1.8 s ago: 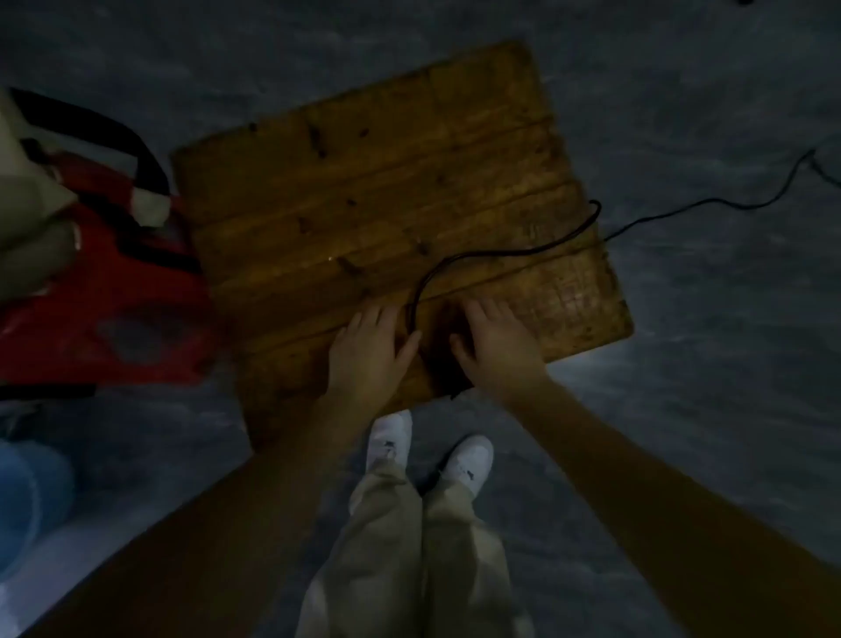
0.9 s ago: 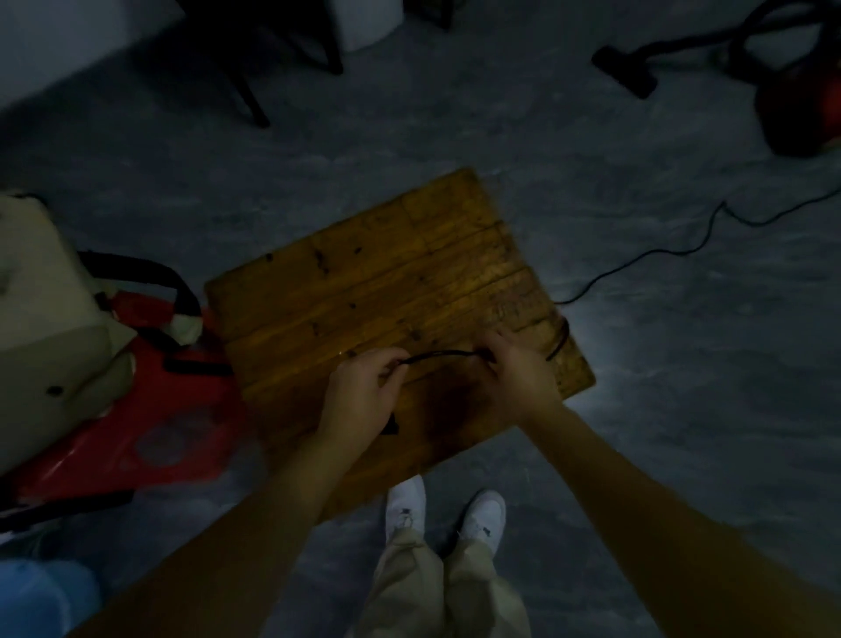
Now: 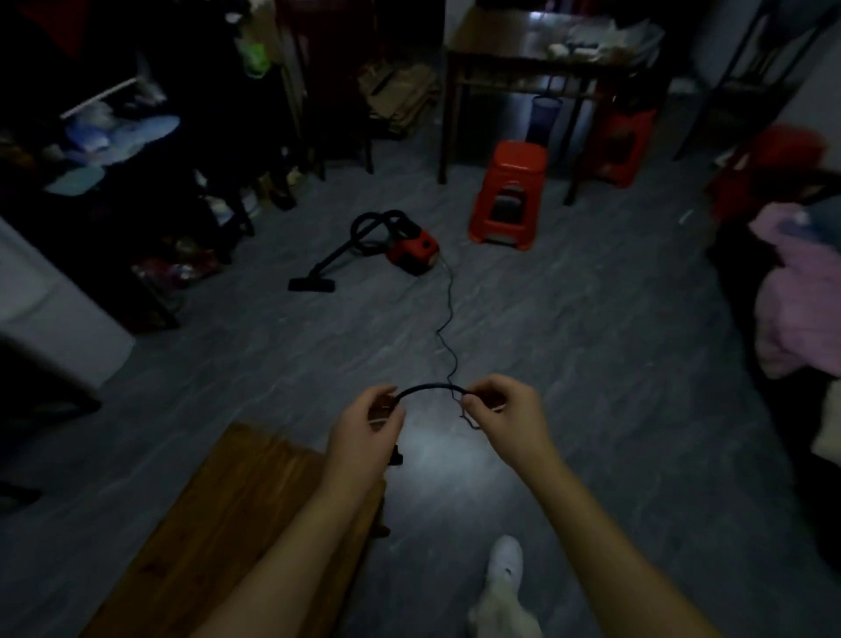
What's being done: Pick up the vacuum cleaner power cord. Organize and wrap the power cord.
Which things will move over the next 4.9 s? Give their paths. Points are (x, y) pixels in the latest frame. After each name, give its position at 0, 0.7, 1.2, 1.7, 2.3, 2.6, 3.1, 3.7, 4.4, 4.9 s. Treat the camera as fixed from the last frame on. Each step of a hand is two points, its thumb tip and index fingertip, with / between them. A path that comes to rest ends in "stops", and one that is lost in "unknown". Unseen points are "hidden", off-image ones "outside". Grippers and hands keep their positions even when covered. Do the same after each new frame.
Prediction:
black vacuum power cord: (444, 387) (506, 223) (499, 202) (457, 192) (489, 164) (480, 170) (516, 191) (533, 228) (492, 285) (471, 285)
left hand: (402, 407)/(399, 388) (485, 232)/(489, 230) (508, 181)/(485, 154) (468, 165)/(456, 149) (493, 125)/(489, 127) (483, 139)/(485, 148) (513, 177)/(512, 180) (526, 220)/(526, 224) (479, 275)/(478, 274) (466, 278)/(464, 276)
right hand: (462, 399)/(465, 398) (532, 209)/(533, 207) (497, 159)/(500, 158) (465, 143)/(465, 141) (497, 127)/(491, 124) (485, 137)/(477, 131) (508, 171)/(509, 169) (531, 217)/(530, 215) (506, 293)/(500, 293) (478, 284)/(477, 283)

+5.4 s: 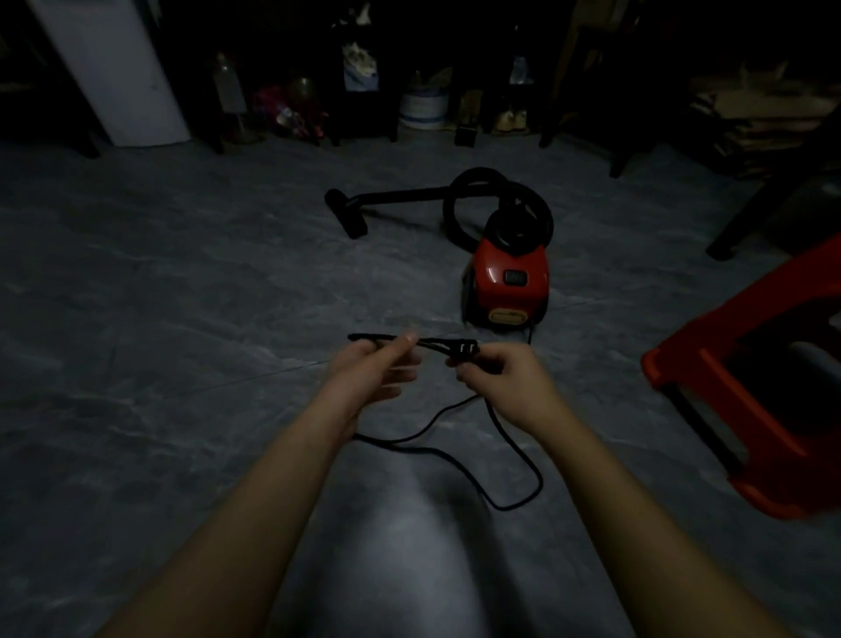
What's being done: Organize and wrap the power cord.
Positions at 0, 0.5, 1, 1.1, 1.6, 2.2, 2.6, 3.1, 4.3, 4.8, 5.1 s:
black vacuum power cord: (440, 414) (443, 415) (439, 409) (442, 399) (435, 399) (429, 417) (436, 411) (432, 402) (421, 416) (416, 421) (412, 403)
left hand: (415, 332)/(417, 349) (463, 374)/(463, 328) (438, 348)/(433, 321) (426, 331)/(420, 308) (387, 316)/(375, 310) (420, 368)/(415, 330) (433, 347)/(440, 335) (395, 310)/(398, 299) (422, 365)/(418, 347) (411, 355)/(418, 343) (388, 321)/(392, 305)
right hand: (457, 365)/(448, 358) (454, 376)/(449, 379) (458, 346)/(454, 347) (461, 348)/(453, 349) (443, 349)/(430, 356) (446, 369)/(441, 376) (456, 348)/(451, 348) (456, 346)/(461, 319) (456, 355)/(448, 362) (447, 351)/(435, 364) (456, 323)/(446, 331)

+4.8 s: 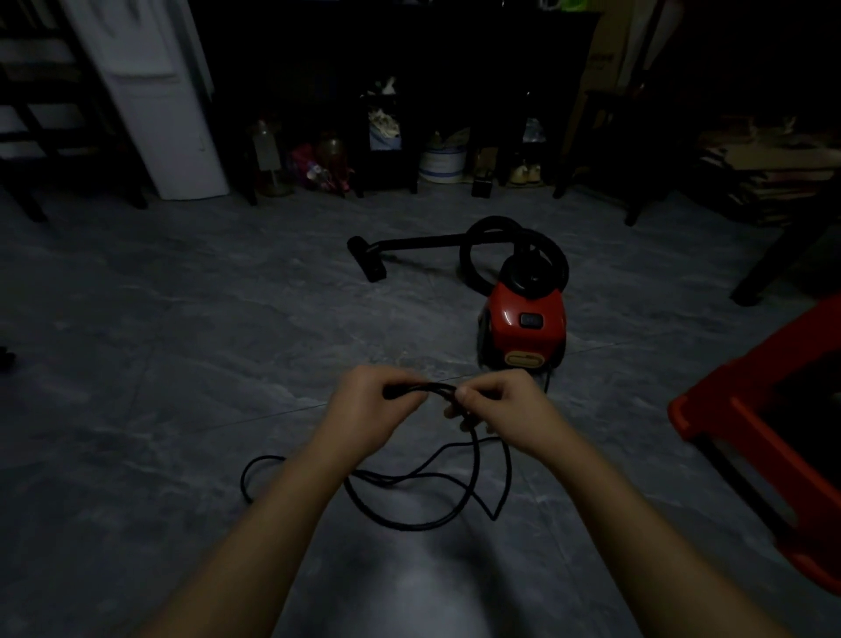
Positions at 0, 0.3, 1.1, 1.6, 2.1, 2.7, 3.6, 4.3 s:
black vacuum power cord: (427, 460) (424, 441) (430, 441) (433, 443) (426, 436) (431, 435) (409, 429) (387, 461)
left hand: (423, 392)/(431, 380) (402, 357)/(406, 341) (397, 354)/(399, 341) (426, 364)/(417, 361) (415, 351)/(422, 361) (413, 371)/(418, 360) (436, 373)/(435, 388) (420, 405)/(425, 423)
right hand: (460, 389)/(447, 402) (469, 360)/(458, 368) (470, 369)/(463, 376) (474, 381)/(466, 382) (477, 363)/(462, 368) (474, 372)/(467, 367) (425, 398)/(428, 387) (437, 396)/(433, 372)

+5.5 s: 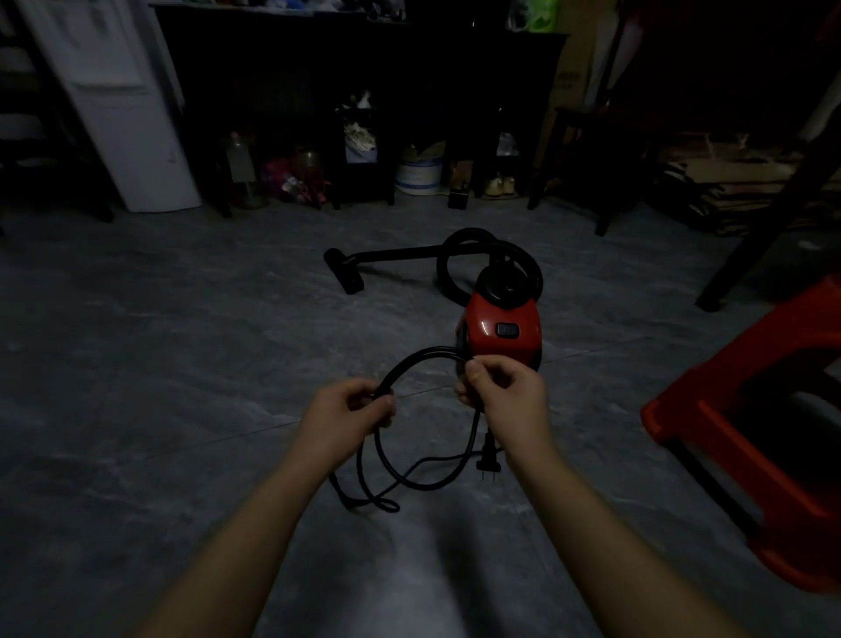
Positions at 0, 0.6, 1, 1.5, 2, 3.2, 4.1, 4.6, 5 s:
black vacuum power cord: (420, 447) (406, 435) (404, 427) (407, 418) (415, 401) (430, 399) (400, 412) (399, 459) (390, 472)
left hand: (393, 398)/(395, 399) (375, 377)/(380, 375) (372, 371)/(366, 365) (377, 388)/(381, 391) (397, 401)/(394, 396) (435, 457)/(434, 393) (383, 377)/(384, 388) (411, 410)/(406, 425) (411, 401)/(396, 410)
right hand: (472, 364)/(466, 365) (450, 384)/(454, 387) (452, 378)/(450, 389) (469, 359)/(460, 371) (471, 359)/(462, 369) (467, 376)/(462, 377) (452, 390)/(465, 373) (428, 389)/(426, 369) (409, 413)/(397, 408)

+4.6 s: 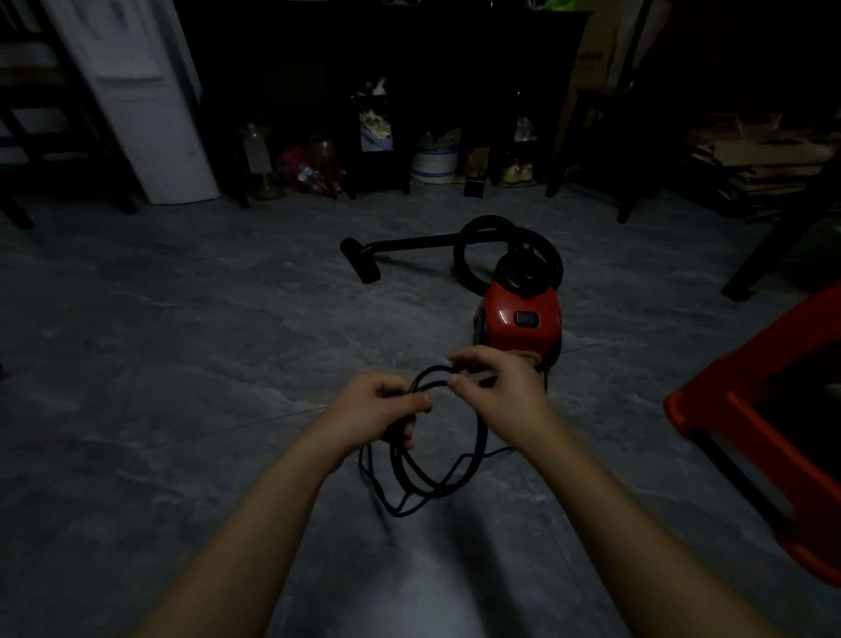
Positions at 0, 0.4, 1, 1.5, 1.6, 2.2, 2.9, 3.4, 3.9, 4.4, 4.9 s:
black vacuum power cord: (420, 445) (412, 458) (412, 450) (418, 455) (419, 455) (433, 431) (438, 427) (411, 455) (419, 444) (428, 436) (452, 402)
left hand: (433, 397)/(427, 412) (433, 387)/(418, 397) (416, 348)/(409, 374) (435, 354)/(429, 373) (438, 356)/(431, 375) (440, 381)/(434, 387) (422, 384)/(431, 361) (416, 411)/(428, 402) (426, 395)/(433, 387) (424, 385)/(432, 376) (418, 367)/(418, 360)
right hand: (449, 376)/(447, 356) (430, 399)/(418, 395) (409, 400)/(403, 380) (402, 400)/(398, 372) (403, 401)/(399, 374) (452, 363)/(448, 360) (481, 350)/(477, 343) (456, 379)/(450, 371) (448, 398)/(440, 385) (446, 389)/(442, 376) (488, 351)/(489, 341)

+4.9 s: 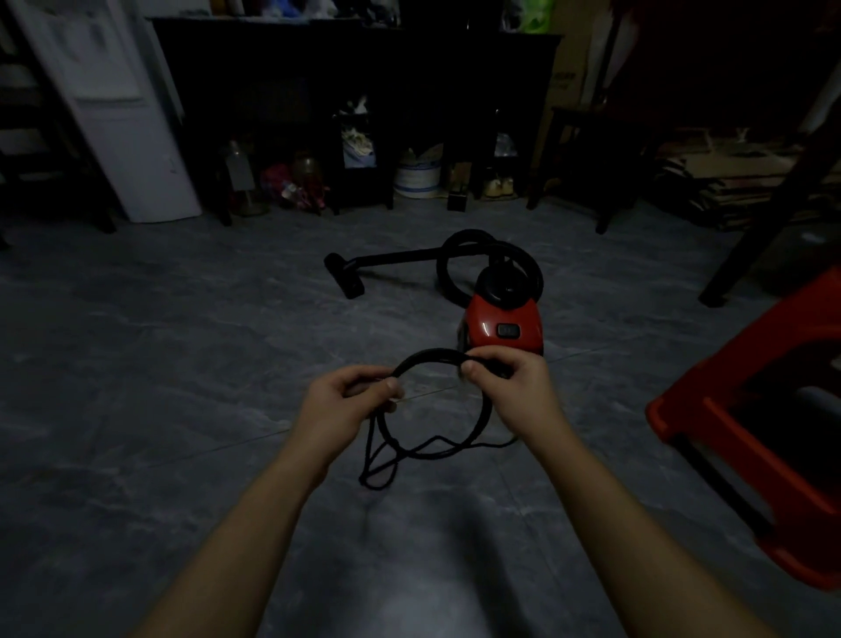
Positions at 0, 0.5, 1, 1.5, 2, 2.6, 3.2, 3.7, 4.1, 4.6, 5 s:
black vacuum power cord: (428, 418) (410, 445) (403, 458) (417, 407) (408, 399) (411, 399) (417, 409) (418, 452) (426, 451) (547, 459) (639, 460)
left hand: (394, 384)/(394, 377) (408, 409)/(409, 396) (404, 397)/(403, 389) (392, 403)/(393, 384) (382, 380)/(383, 371) (384, 393)/(380, 374) (386, 396)/(391, 385) (404, 428)/(418, 411) (417, 419)/(423, 405) (484, 414)/(494, 418) (571, 440)/(575, 416)
right hand: (464, 365)/(465, 356) (439, 401)/(436, 384) (429, 407)/(424, 406) (466, 359)/(461, 361) (454, 381)/(451, 390) (461, 367)/(454, 371) (470, 377)/(470, 367) (428, 418)/(423, 410) (440, 414)/(438, 415) (571, 415)/(568, 425) (698, 421)/(686, 436)

